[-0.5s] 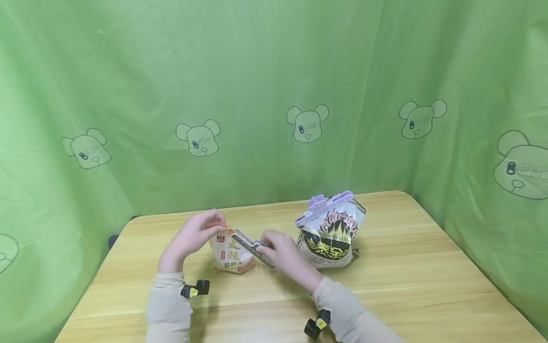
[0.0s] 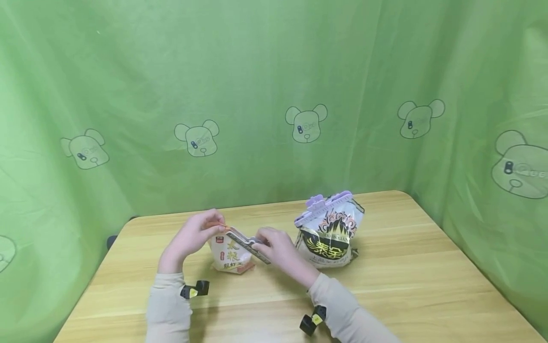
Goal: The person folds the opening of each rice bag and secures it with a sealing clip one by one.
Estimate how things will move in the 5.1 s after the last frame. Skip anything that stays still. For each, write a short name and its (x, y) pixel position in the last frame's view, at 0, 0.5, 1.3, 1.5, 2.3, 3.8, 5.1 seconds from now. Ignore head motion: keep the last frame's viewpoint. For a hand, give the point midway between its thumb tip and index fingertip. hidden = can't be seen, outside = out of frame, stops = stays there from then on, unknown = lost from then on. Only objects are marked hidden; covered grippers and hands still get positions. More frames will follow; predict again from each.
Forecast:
gray and white sealing clip: (249, 245) (246, 242) (244, 241) (244, 241) (244, 240) (235, 234) (231, 230)
left hand: (240, 227) (239, 227) (237, 224) (233, 221) (225, 222) stops
right hand: (268, 244) (265, 242) (264, 240) (263, 240) (263, 238) (255, 234) (250, 229)

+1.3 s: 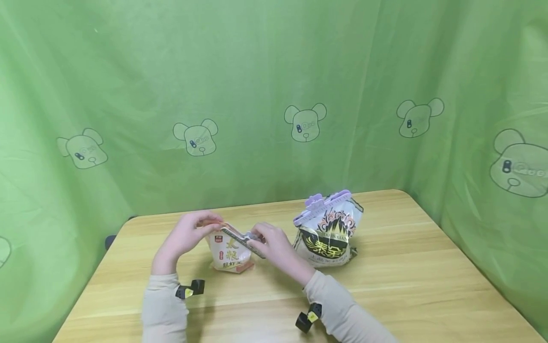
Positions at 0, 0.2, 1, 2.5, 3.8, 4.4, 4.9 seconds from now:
gray and white sealing clip: (243, 240) (243, 240) (243, 239) (234, 234) (230, 229) (229, 228) hidden
left hand: (236, 223) (232, 221) (224, 221) stops
right hand: (263, 239) (263, 239) (262, 238) (254, 234) (249, 228) (249, 228) unknown

